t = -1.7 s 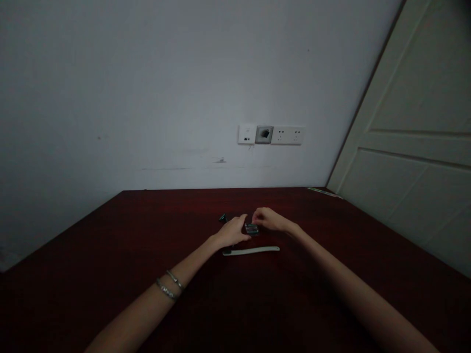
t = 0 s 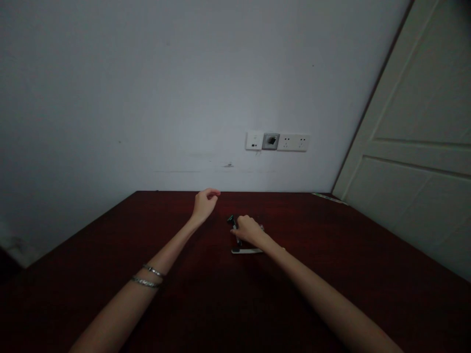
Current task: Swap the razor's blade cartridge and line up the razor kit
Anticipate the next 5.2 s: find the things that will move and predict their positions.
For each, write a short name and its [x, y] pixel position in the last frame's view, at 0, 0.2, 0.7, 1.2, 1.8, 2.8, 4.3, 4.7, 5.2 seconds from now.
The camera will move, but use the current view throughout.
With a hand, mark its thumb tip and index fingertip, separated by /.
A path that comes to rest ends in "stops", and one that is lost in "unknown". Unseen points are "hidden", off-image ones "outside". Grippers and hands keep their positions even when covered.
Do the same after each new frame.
black and silver razor handle: [236, 232] [236, 232] [267, 214] [311, 224] [308, 222] [315, 229] stops
white toothbrush: [255, 251] [255, 251] [255, 251] [255, 251] [255, 251] [258, 248] [272, 238] [276, 236] [334, 226]
clear blade cartridge case: [260, 230] [260, 230] [260, 230] [259, 228] [261, 228] [330, 224] [327, 231] stops
green and black blade cartridge: [230, 218] [230, 218] [261, 203] [305, 214] hidden [305, 216] stops
left hand: [214, 197]/[220, 194] [214, 201]/[221, 198] [242, 221]/[242, 214] [254, 234]/[254, 218] [258, 234]/[258, 218] [272, 252]/[270, 247] [275, 244]/[274, 246] [278, 240]/[276, 241] [251, 218]/[250, 214]
right hand: [233, 232]/[237, 228] [235, 231]/[236, 228] [268, 217]/[269, 216] [313, 227]/[313, 225] [303, 225]/[303, 219] [337, 237]/[324, 221] [287, 250]/[289, 253] [289, 247]/[291, 251] [340, 234]/[342, 239]

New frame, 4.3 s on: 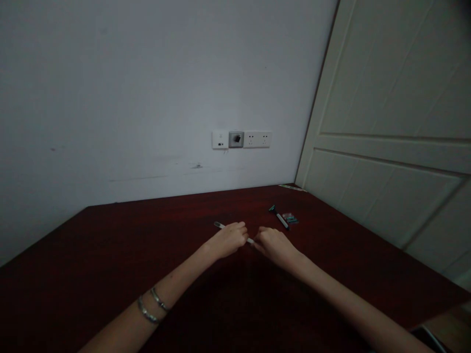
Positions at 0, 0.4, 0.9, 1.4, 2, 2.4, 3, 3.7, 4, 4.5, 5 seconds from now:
black and silver razor handle: [281, 219] [281, 219] [281, 219] [281, 219] [281, 219] [281, 219] [281, 219] [281, 219] [280, 218] [279, 216] [257, 214]
white toothbrush: [240, 235] [243, 233] [295, 214] [304, 220] stops
green and black blade cartridge: [272, 208] [272, 208] [272, 208] [272, 208] [272, 208] [272, 208] [272, 208] [272, 208] [272, 208] [272, 208] [250, 202]
left hand: [245, 240]/[244, 243] [246, 236]/[246, 237] [221, 218]/[221, 215] [209, 221]/[207, 219] [194, 232]/[191, 225] [191, 234]/[189, 227] [190, 234]/[189, 227] [188, 235]/[188, 228] [187, 234]/[188, 227] [188, 234]/[188, 226] [199, 224]/[199, 221]
right hand: [255, 244]/[258, 246] [257, 240]/[259, 245] [300, 220]/[302, 224] [307, 224]/[310, 228] [235, 218]/[235, 218] [214, 228]/[213, 223] [217, 230]/[214, 224] [226, 221]/[222, 217] [268, 204]/[264, 201] [281, 219]/[283, 218] [259, 216]/[260, 217]

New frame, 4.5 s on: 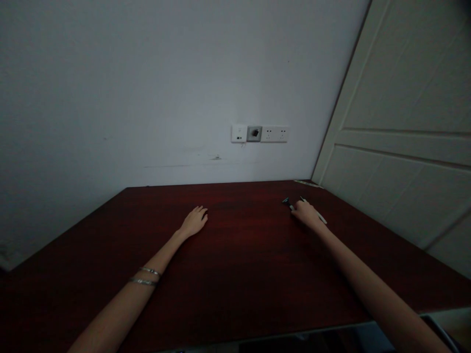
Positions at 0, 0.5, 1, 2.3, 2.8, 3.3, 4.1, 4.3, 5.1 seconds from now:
black and silver razor handle: [292, 208] [270, 203] [233, 202] [218, 220] [218, 221] [218, 221] [222, 220] [222, 220] [223, 215]
white toothbrush: [315, 211] [315, 211] [315, 211] [315, 211] [315, 211] [287, 214] [239, 219] [236, 221] [237, 223]
green and black blade cartridge: [286, 200] [264, 193] [228, 190] [218, 207] [217, 208] [217, 209] [221, 208] [221, 208] hidden
left hand: [207, 215]/[207, 210] [217, 208]/[217, 206] [233, 197]/[234, 205] [221, 219]/[216, 217] [220, 214]/[215, 218] [220, 215]/[213, 218] [223, 216]/[218, 214] [223, 217]/[219, 214] [239, 203]/[233, 207]
right hand: [294, 211]/[295, 211] [272, 206]/[273, 207] [235, 204]/[238, 207] unknown

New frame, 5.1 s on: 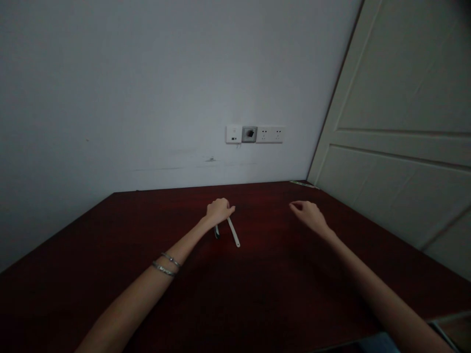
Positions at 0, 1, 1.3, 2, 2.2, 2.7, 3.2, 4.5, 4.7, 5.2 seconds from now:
clear blade cartridge case: hidden [300, 211] [300, 211] [250, 213] [243, 217] [243, 220] stops
left hand: [234, 207]/[228, 212] [304, 219]/[294, 202] [302, 217]/[295, 203] [250, 218]/[246, 205] [243, 223]/[240, 211] [243, 227]/[239, 212] [212, 208]/[211, 212] [203, 214]/[200, 206] stops
right hand: [291, 206]/[290, 206] [321, 218]/[321, 215] [322, 219]/[321, 215] [321, 220]/[321, 217] [320, 220]/[321, 217] [311, 217]/[309, 211] [238, 234]/[235, 229] [260, 210]/[258, 206] stops

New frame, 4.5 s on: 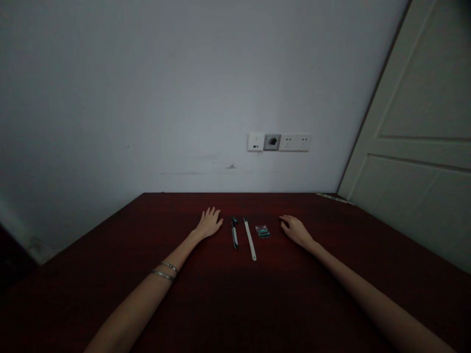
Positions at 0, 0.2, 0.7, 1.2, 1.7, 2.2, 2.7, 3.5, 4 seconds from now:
black and silver razor handle: [235, 235] [235, 235] [235, 235] [235, 235] [236, 233] [235, 230] [244, 218] [256, 222] [254, 231]
green and black blade cartridge: [235, 220] [235, 220] [235, 220] [235, 220] [235, 220] [237, 216] [247, 201] [252, 203] [249, 212]
left hand: [222, 220]/[219, 212] [222, 220]/[220, 214] [221, 220]/[220, 214] [222, 213]/[219, 216] [239, 234]/[230, 236] [236, 230]/[231, 235] [246, 219]/[241, 226] [234, 205]/[232, 218] [234, 200]/[243, 205]
right hand: [282, 222]/[279, 217] [281, 224]/[279, 218] [282, 224]/[279, 218] [282, 224]/[280, 219] [282, 224]/[280, 219] [282, 220]/[279, 216] [251, 211]/[244, 215] [252, 213]/[251, 218] [247, 220]/[250, 227]

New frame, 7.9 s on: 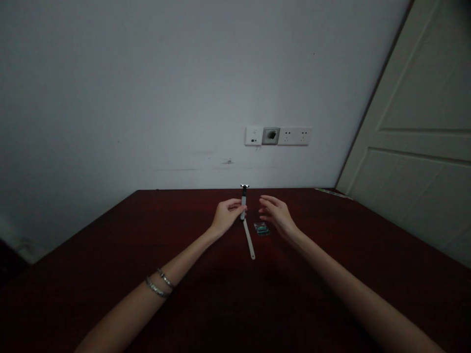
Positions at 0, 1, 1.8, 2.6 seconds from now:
black and silver razor handle: [244, 203] [240, 203] [239, 212] [237, 210]
white toothbrush: [249, 238] [264, 201] [261, 195] [266, 195]
left hand: [248, 207]/[247, 205] [245, 206]/[242, 204] [241, 214]/[242, 209] [239, 214]/[241, 209]
right hand: [258, 202]/[258, 199] [265, 205]/[262, 191] [277, 203]/[260, 194] [279, 204]/[263, 194]

